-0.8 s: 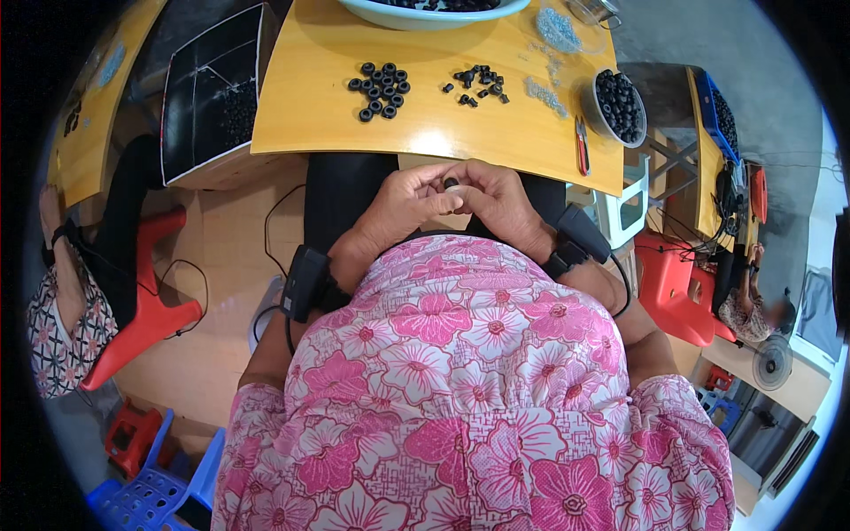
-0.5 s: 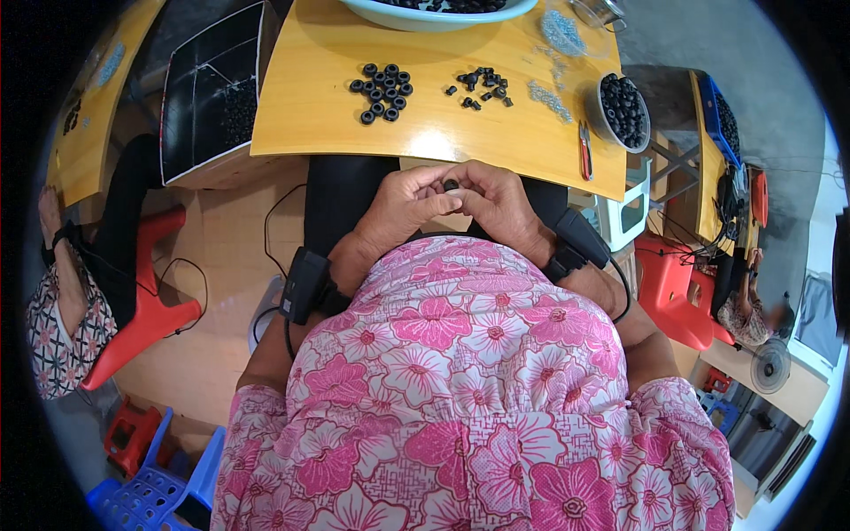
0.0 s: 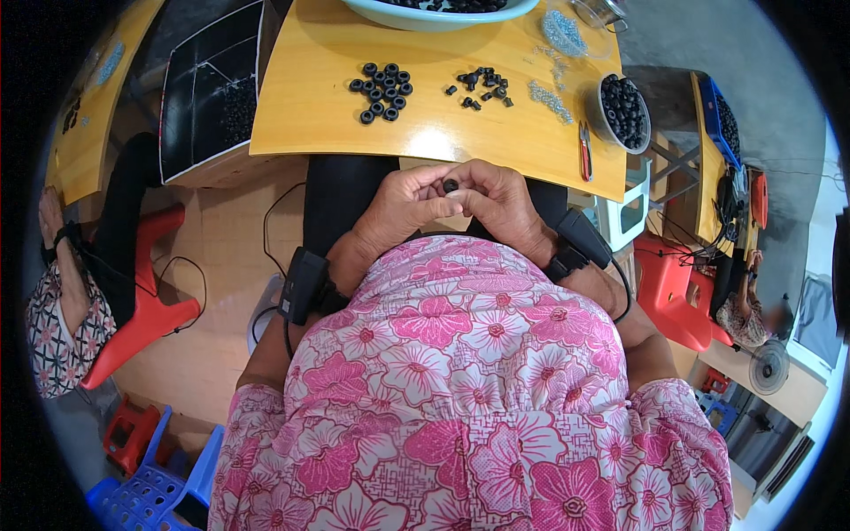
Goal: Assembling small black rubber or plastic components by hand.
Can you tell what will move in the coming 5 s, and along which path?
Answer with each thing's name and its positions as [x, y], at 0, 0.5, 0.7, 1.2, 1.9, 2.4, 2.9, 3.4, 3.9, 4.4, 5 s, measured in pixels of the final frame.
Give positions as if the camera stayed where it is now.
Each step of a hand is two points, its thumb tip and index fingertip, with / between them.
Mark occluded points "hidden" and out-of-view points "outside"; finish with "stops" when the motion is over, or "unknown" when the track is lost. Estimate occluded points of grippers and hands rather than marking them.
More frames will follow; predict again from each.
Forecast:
black plastic ring assembly: [450, 186] [449, 188] [451, 184] [556, 124] [610, 94] hidden hidden hidden hidden hidden hidden
black plastic ring: [390, 114] [390, 114] [390, 114] [390, 114] [390, 114] [390, 114] [390, 121] [422, 129] [444, 174] [445, 183] [454, 183]
left hand: [458, 209]/[463, 173] [459, 203]/[464, 176] [459, 198]/[462, 173] [445, 203]/[455, 177] [448, 193]/[457, 175] [449, 191]/[461, 176] [449, 192]/[455, 187] [440, 187]/[452, 176] [439, 184]/[446, 163] [441, 190]/[443, 179] [449, 191]/[449, 179]
right hand: [456, 196]/[449, 188] [455, 197]/[448, 190] [454, 193]/[448, 186] [546, 135]/[553, 122] [610, 105]/[617, 98] [431, 116]/[418, 100] [400, 134]/[394, 121] [427, 140]/[425, 123] [456, 174]/[445, 183] [507, 146]/[503, 146] [542, 122]/[542, 111]

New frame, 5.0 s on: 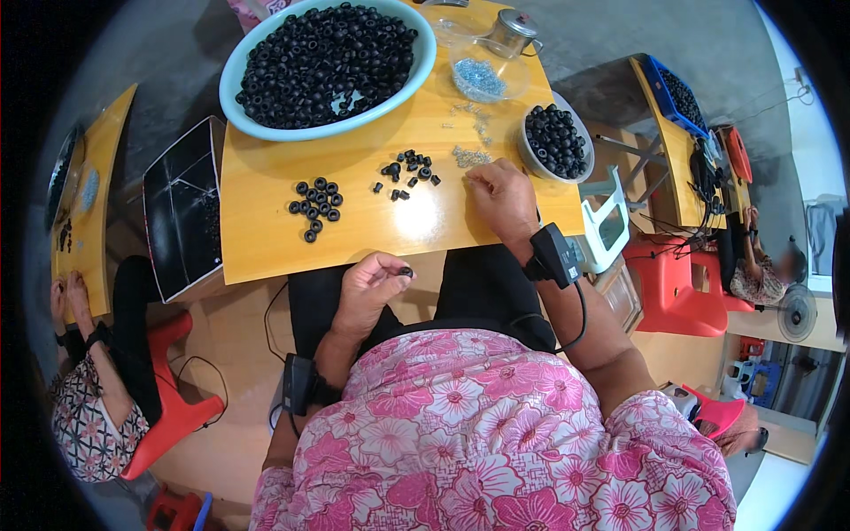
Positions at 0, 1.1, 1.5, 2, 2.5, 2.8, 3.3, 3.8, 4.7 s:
small metal spring: hidden hidden [472, 178] [433, 231] [437, 221] [412, 248] [401, 260] [407, 265] hidden
right hand: [479, 182]/[475, 171] [476, 180]/[480, 176] [482, 182]/[482, 178] [444, 234]/[446, 221] [446, 225]/[447, 220] [430, 246]/[429, 238] [427, 263]/[411, 257] [417, 269]/[404, 260] [421, 273]/[403, 261]

